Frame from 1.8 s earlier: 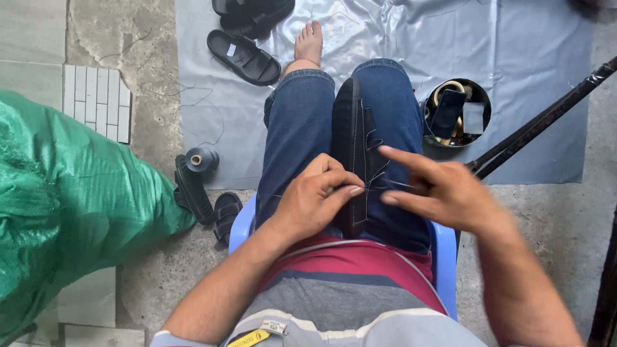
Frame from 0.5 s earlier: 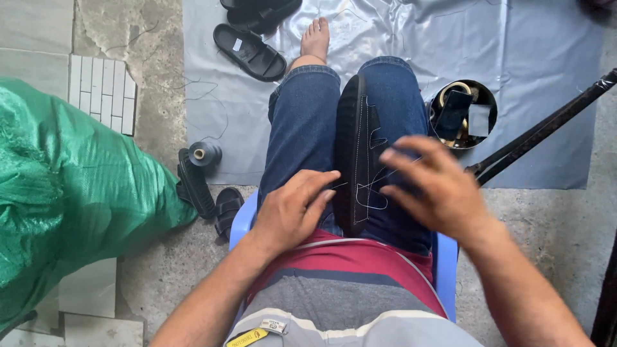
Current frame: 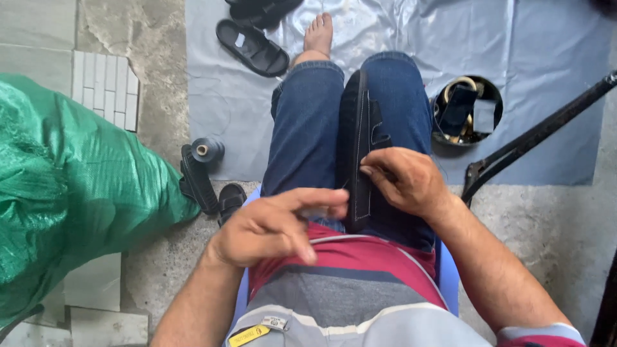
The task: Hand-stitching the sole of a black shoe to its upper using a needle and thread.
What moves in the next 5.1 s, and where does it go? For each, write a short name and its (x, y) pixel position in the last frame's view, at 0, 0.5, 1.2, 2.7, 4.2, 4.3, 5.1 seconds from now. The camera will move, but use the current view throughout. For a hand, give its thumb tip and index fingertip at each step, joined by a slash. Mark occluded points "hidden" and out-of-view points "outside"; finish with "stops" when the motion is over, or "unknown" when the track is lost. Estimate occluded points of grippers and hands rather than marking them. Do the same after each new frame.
stitching awl needle: hidden (374, 174) (365, 181) (365, 177) (354, 180) (363, 182) (413, 197)
thin grey thread: (345, 184) (344, 184) (342, 183) hidden (348, 182) (354, 181) (388, 179)
left hand: (310, 239)/(320, 250) (338, 194)/(347, 182) (344, 198)/(346, 154) (357, 197)/(353, 149) (343, 193)/(349, 169) (338, 194)/(366, 165) (373, 189)/(374, 183)
right hand: (364, 169)/(362, 164) (363, 169)/(363, 166) (393, 189)/(368, 176) (388, 186)/(371, 178) (380, 193)/(365, 181) (381, 194)/(366, 180) (398, 214)/(389, 161)

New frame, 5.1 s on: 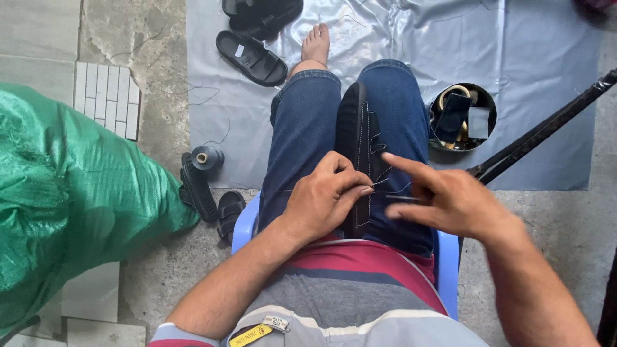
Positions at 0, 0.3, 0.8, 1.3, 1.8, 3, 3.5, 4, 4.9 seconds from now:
stitching awl needle: (407, 197) (400, 194) (388, 191) (376, 187) (386, 178) (361, 178) (359, 178) (358, 179) (357, 174)
thin grey thread: (382, 179) (366, 189) (367, 196) (358, 196) hidden (335, 181) (339, 184) hidden hidden
left hand: (367, 189)/(368, 183) (360, 206)/(361, 200) (346, 216)/(352, 213) (325, 192)/(338, 169) (339, 219)/(349, 181) (342, 189)/(342, 139) (349, 194)/(349, 144) (353, 195)/(352, 144) (356, 192)/(355, 147)
right hand: (393, 214)/(383, 162) (377, 189)/(380, 195) (462, 140)/(458, 138) (373, 183)/(369, 178) (365, 172)/(363, 167) (389, 186)/(367, 176) (389, 186)/(365, 177) (392, 193)/(363, 176) (376, 180)/(367, 173)

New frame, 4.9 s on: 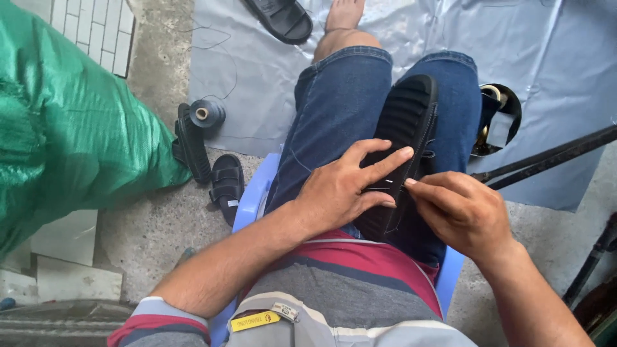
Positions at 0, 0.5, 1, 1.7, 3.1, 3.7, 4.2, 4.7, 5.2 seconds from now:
black sandal with white stitching: (400, 154) (402, 155) (404, 158) (411, 160) (403, 162) stops
stitching awl needle: (395, 182) (393, 183) (416, 193) (451, 207) (431, 190) (439, 193) (446, 206) (404, 185) (403, 184)
thin grey thread: hidden hidden hidden (432, 191) hidden hidden (391, 188) (382, 185) hidden
left hand: (391, 202)/(403, 153) (382, 211)/(392, 208) (372, 198)/(417, 173) (415, 197)/(417, 189) (363, 252)/(374, 261) (383, 214)/(393, 172) (336, 174)/(352, 160) (386, 204)/(404, 152) (388, 205)/(406, 151)
right hand: (416, 193)/(409, 184) (419, 201)/(406, 184) (420, 207)/(406, 186) (433, 220)/(442, 160) (411, 183)/(412, 177) (417, 180)/(415, 175) (426, 202)/(424, 186) (432, 200)/(409, 182) (433, 198)/(409, 180)

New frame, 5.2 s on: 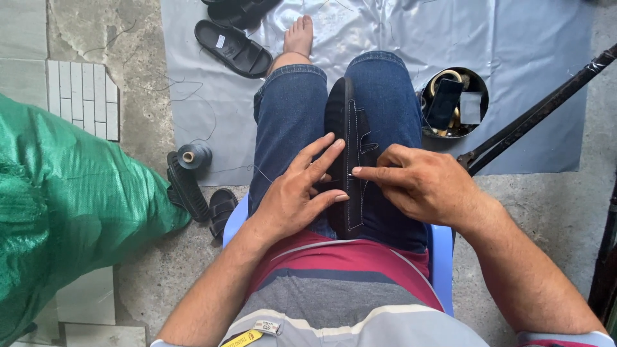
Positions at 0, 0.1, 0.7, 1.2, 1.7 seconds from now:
right hand: (383, 182)/(355, 170) (383, 183)/(355, 171) (377, 186)/(356, 173) (373, 181)/(360, 176) (365, 180)/(357, 176)

